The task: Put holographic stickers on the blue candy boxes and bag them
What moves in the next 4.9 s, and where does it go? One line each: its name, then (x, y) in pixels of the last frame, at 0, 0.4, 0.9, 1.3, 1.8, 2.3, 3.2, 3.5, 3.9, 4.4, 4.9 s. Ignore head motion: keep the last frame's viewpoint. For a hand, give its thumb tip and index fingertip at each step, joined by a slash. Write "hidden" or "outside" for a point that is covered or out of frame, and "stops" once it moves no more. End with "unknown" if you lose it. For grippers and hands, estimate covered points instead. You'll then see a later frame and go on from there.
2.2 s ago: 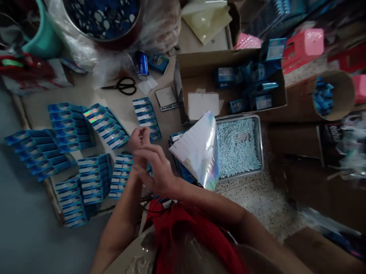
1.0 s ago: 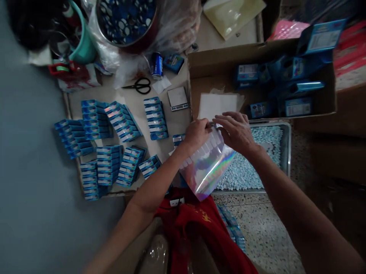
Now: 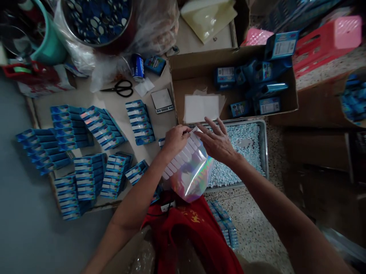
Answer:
holographic sticker strip: hidden (196, 130) (206, 146) (183, 137) (122, 163) (141, 147) (146, 144) hidden hidden hidden hidden
left hand: (187, 134)/(193, 133) (187, 135)/(192, 135) (187, 133)/(193, 132) (167, 126)/(176, 129) (118, 163)/(120, 166) (134, 147)/(135, 150) (140, 144)/(141, 147) (135, 149)/(134, 147) (193, 133)/(186, 132) (194, 135)/(193, 135) (194, 137)/(194, 138)
right hand: (204, 140)/(193, 135) (203, 142)/(197, 143) (208, 145)/(214, 148) (186, 141)/(195, 142) (129, 160)/(134, 163) (148, 144)/(148, 147) (150, 142)/(154, 139) (141, 153)/(144, 141) (154, 201)/(151, 201) (204, 131)/(195, 126) (206, 138)/(194, 132)

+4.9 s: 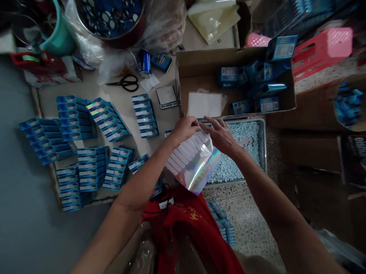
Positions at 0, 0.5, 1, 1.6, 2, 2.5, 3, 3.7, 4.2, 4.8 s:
holographic sticker sheet: (193, 159) (195, 154) (199, 153) (199, 153) (199, 153) (196, 157) (157, 160) (100, 164) stops
holographic sticker strip: hidden hidden (187, 195) (135, 220) (135, 226) hidden hidden hidden hidden hidden
holographic sticker strip: hidden hidden hidden hidden hidden (163, 229) (197, 201) (182, 178) (179, 167) (176, 163)
left hand: (199, 129)/(198, 130) (195, 126)/(195, 127) (128, 126)/(128, 130) (120, 210)/(141, 198) (130, 222)/(136, 213) (180, 158)/(174, 156) unknown
right hand: (210, 131)/(198, 125) (222, 133)/(222, 134) (189, 198)/(195, 193) (130, 243)/(144, 231) (136, 242)/(152, 231) (171, 229)/(177, 231) (205, 207)/(208, 207) (188, 180)/(193, 180) (185, 163)/(189, 164) (184, 159)/(191, 159)

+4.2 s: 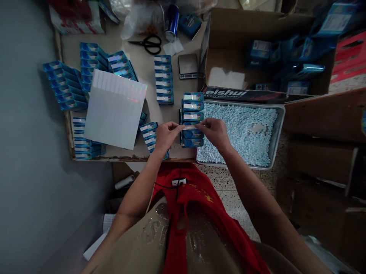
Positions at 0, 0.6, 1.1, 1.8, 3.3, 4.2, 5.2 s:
holographic sticker sheet: (115, 110) (115, 110) (115, 110) (118, 116) (118, 142) (136, 133) (143, 133)
left hand: (185, 125)/(181, 131) (185, 124)/(180, 129) (174, 123)/(170, 125) (101, 101)/(85, 91) (99, 120)/(95, 117) (101, 115)/(107, 119) (112, 116)/(117, 118)
right hand: (196, 125)/(199, 129) (194, 123)/(201, 126) (196, 127)/(203, 126) (135, 109)/(144, 99) (122, 121)/(124, 126) (146, 102)/(154, 105) (119, 123)/(115, 115)

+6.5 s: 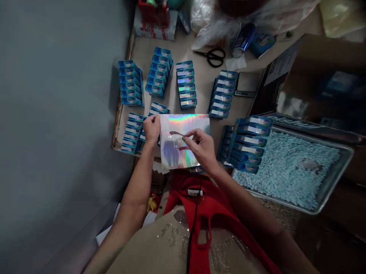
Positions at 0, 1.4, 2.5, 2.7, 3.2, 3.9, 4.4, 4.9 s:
holographic sticker sheet: (184, 141) (190, 135) (190, 135) (190, 135) (190, 135) (190, 135) (180, 138) (183, 141)
holographic sticker strip: (177, 134) (240, 152) (248, 153) (247, 156) stops
holographic sticker strip: (184, 148) (249, 167) (261, 171) (253, 169) (246, 162) (244, 167) (244, 167) hidden
left hand: (160, 116)/(161, 117) (244, 152)/(237, 153) (262, 171)/(250, 169) (255, 168)/(244, 169) (243, 159)/(235, 161) (187, 134)/(182, 132) (166, 122)/(163, 113) (164, 123)/(159, 112)
right hand: (183, 137)/(184, 139) (257, 154)/(254, 157) (265, 156)/(271, 161) (263, 164)/(267, 162) (255, 159)/(265, 160) (253, 156)/(256, 157) (188, 127)/(186, 121) (179, 118)/(172, 117)

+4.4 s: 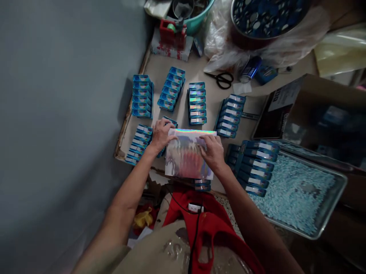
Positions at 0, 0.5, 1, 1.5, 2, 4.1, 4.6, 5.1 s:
holographic sticker strip: hidden hidden hidden (178, 142) (183, 113) (168, 76) stops
left hand: (176, 136)/(175, 127) (175, 137)/(171, 126) (180, 130)/(180, 135) (169, 130)/(172, 135) (171, 104)/(161, 91) (163, 73)/(162, 75) unknown
right hand: (200, 145)/(198, 138) (190, 134)/(183, 132) (185, 133)/(179, 128) (180, 145)/(177, 144) (186, 109)/(187, 112) (172, 74)/(175, 75) (171, 70)/(177, 73) unknown

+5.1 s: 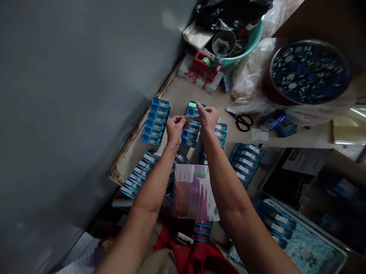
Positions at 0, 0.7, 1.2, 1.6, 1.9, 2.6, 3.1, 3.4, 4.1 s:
holographic sticker strip: (193, 120) (190, 112) (195, 112) stops
holographic sticker strip: hidden hidden hidden hidden hidden (202, 186) (198, 151) (198, 151) (194, 142)
left hand: (190, 115)/(185, 118) (185, 108)/(184, 111) (187, 112)/(184, 112) (193, 171)/(192, 165) (193, 169)/(194, 170) (191, 161)/(189, 161) (201, 156)/(194, 149) (194, 153)/(194, 146) (195, 144)/(188, 142)

